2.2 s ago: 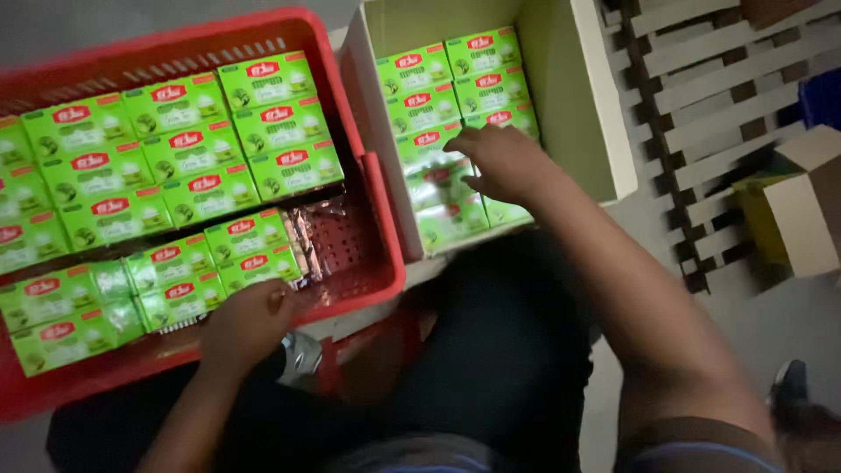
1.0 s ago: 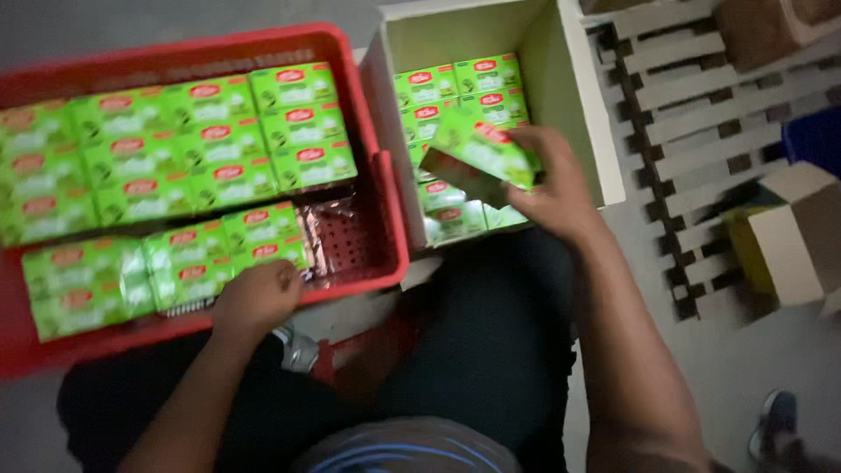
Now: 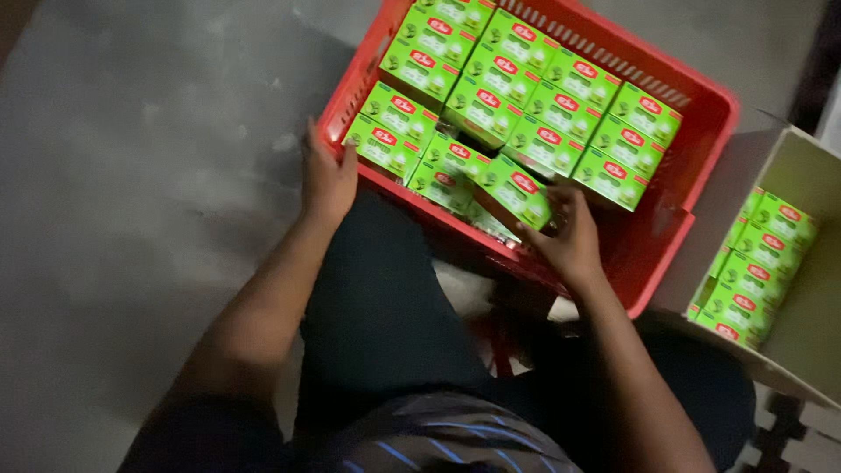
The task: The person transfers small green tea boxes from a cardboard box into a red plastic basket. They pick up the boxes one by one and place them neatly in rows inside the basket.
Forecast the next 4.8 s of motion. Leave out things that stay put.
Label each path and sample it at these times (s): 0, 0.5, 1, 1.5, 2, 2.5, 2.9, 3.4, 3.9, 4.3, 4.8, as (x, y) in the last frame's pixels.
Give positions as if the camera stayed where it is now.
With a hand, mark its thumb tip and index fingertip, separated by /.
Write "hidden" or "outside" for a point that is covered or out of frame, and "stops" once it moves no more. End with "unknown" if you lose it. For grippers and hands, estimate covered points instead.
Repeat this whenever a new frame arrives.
green tea box: (513, 194) (459, 151) (455, 144) (457, 146) (456, 148) (460, 150) (462, 146) (462, 149) stops
left hand: (357, 148)/(314, 126) (354, 140)/(327, 124) (351, 136)/(325, 120) (352, 138)/(326, 120) (352, 137)/(325, 117) (355, 139)/(325, 120) (356, 140)/(322, 119) (353, 137)/(327, 116) (355, 138)/(326, 118) stops
right hand: (520, 225)/(552, 192) (470, 182)/(479, 143) (463, 174)/(464, 147) (468, 177)/(459, 151) (464, 181)/(457, 152) (497, 183)/(499, 158) (485, 185)/(479, 161) (481, 180)/(483, 177) (450, 210)/(452, 207) (460, 223)/(461, 225) (451, 220)/(439, 212)

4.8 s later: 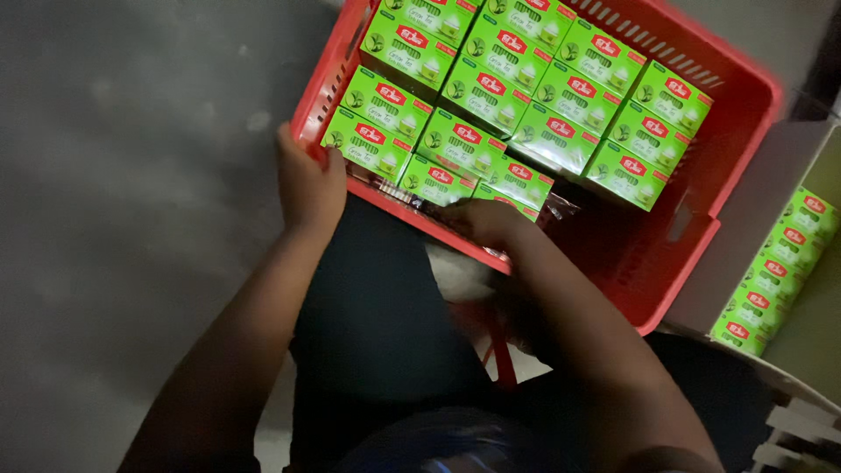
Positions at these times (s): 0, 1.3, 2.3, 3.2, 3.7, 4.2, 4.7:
green tea box: hidden (769, 354) (714, 304) (797, 381) (611, 312) (470, 199) (455, 182)
left hand: (339, 151)/(294, 128) (530, 271)/(533, 267) (586, 274)/(568, 267) (605, 288)/(586, 286) (369, 185)/(348, 158) (349, 142)/(305, 118) (355, 141)/(313, 115)
right hand: (452, 227)/(438, 216) outside (710, 327)/(694, 280) (750, 399)/outside (602, 338)/(662, 304) (476, 230)/(508, 188) (451, 216)/(492, 167)

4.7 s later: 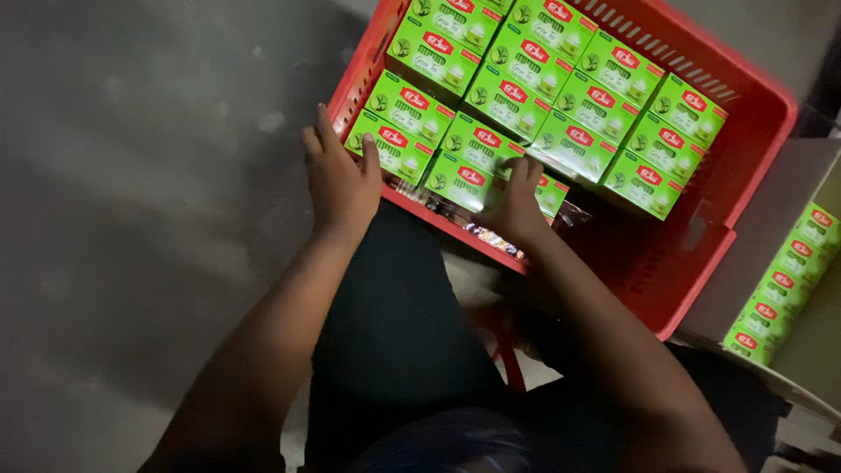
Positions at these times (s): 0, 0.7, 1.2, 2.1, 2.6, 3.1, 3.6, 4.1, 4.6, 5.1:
green tea box: (796, 373) (796, 373) (796, 373) (796, 373) (796, 373) (736, 344) (735, 342) (716, 333) (840, 364) (685, 330)
left hand: (368, 137)/(325, 110) (369, 137)/(324, 110) (367, 137)/(323, 110) (368, 150)/(349, 124) (571, 270)/(571, 266) (588, 267)/(574, 265) (595, 271)/(577, 269) (596, 266)/(575, 265) (603, 270)/(589, 270) (669, 386)/(711, 309)
right hand: (460, 217)/(503, 168) (457, 219)/(479, 175) (453, 223)/(478, 168) (787, 337)/(777, 326) outside (733, 353)/(742, 333) (707, 343)/(694, 307) (726, 361)/(717, 317) outside (727, 381)/(756, 331)

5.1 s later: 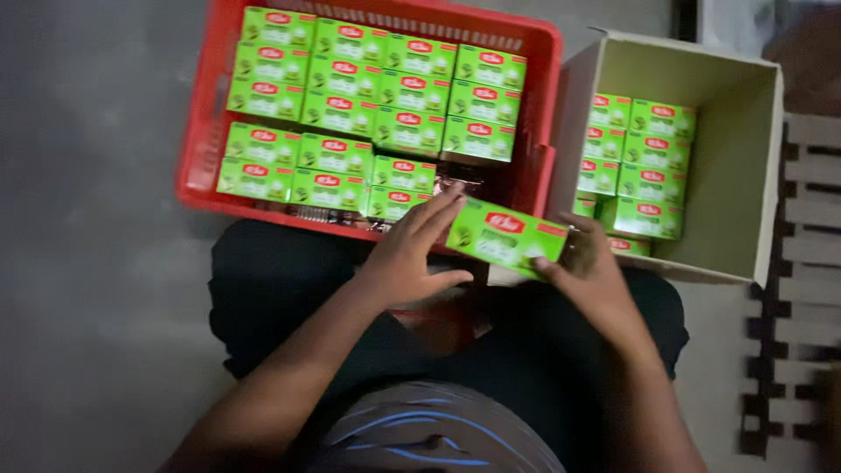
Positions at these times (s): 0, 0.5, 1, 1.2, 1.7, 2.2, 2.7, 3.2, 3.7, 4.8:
green tea box: (507, 238) (413, 188) (408, 176) (404, 173) (401, 169) stops
green tea box: (647, 218) (647, 218) (647, 218) (647, 218) (647, 218) (647, 218) (647, 218) (647, 218) (640, 217) (619, 225)
left hand: (472, 281)/(466, 203) (382, 210)/(400, 164) (371, 195)/(400, 149) (398, 203)/(396, 167) (411, 221)/(391, 190) (411, 221)/(390, 187) (407, 209)/(395, 193) (409, 205)/(401, 211) (405, 195)/(398, 201) (394, 199)/(390, 207)
right hand: (534, 264)/(555, 216) (559, 231)/(584, 198) (567, 230)/(584, 203) (568, 235)/(583, 207) (569, 231)/(582, 202) (570, 231)/(583, 204) (570, 230)/(579, 214) (571, 231)/(572, 231) (678, 220)/(674, 191) (643, 241)/(660, 200)

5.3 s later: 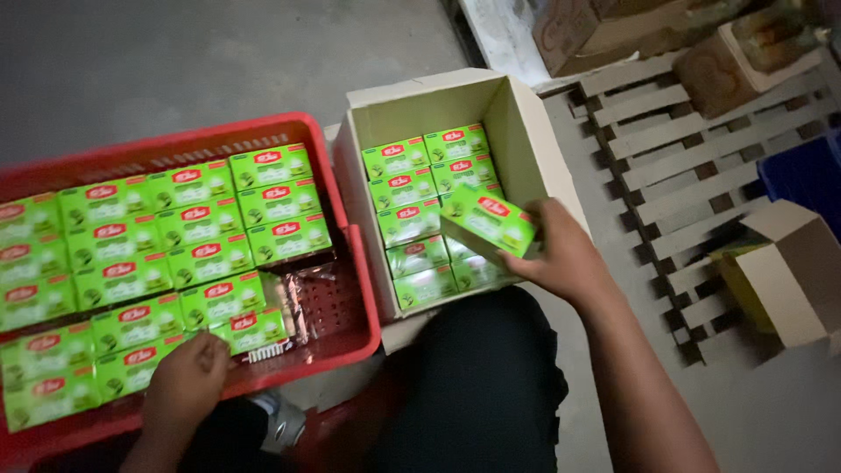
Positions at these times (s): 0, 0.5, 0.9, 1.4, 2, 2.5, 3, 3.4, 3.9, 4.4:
green tea box: (488, 223) (375, 318) (256, 407) (183, 370) (239, 337) (235, 336) (246, 334) (246, 334) (237, 337) (226, 335)
left hand: (221, 347)/(221, 360) (208, 362)/(211, 357) outside/(188, 407) (158, 447)/(110, 390) (207, 384)/(193, 337) (198, 376)/(180, 333) (216, 361)/(204, 323) (216, 361)/(202, 324) (204, 354)/(190, 325) (260, 349)/(265, 336)
right hand: (503, 258)/(524, 213) (409, 370)/(422, 292) (284, 460)/(262, 383) (382, 328)/(394, 283) (412, 304)/(415, 273) (418, 305)/(423, 272) (435, 293)/(439, 265) (434, 295)/(435, 267) (418, 297)/(419, 270) (403, 307)/(407, 278)

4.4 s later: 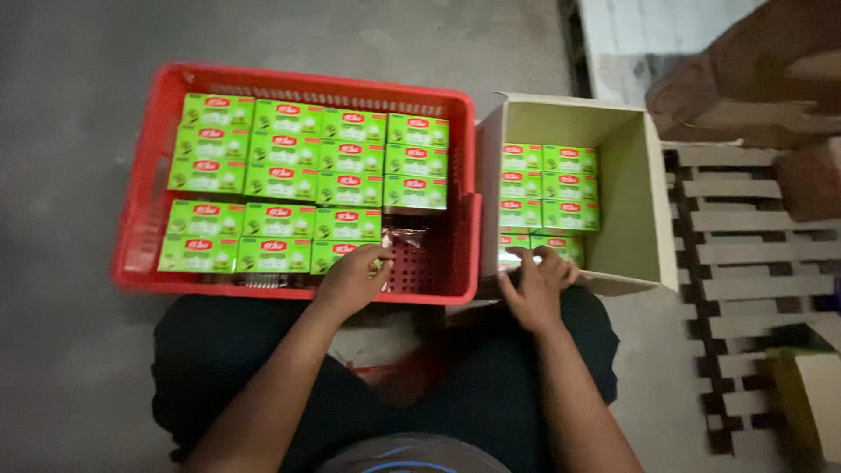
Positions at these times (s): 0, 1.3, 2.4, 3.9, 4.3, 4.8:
green tea box: (520, 213) (520, 213) (516, 212) (356, 381) (213, 244) (187, 154)
left hand: (389, 265)/(393, 258) (395, 255)/(382, 270) (396, 256)/(385, 270) (338, 401)/(326, 328) (211, 275)/(175, 223) (199, 179)/(167, 154)
right hand: (500, 278)/(511, 254) (525, 251)/(513, 201) (533, 227)/(523, 205) (412, 387)/(416, 317) (488, 306)/(516, 260) (486, 306)/(508, 277)

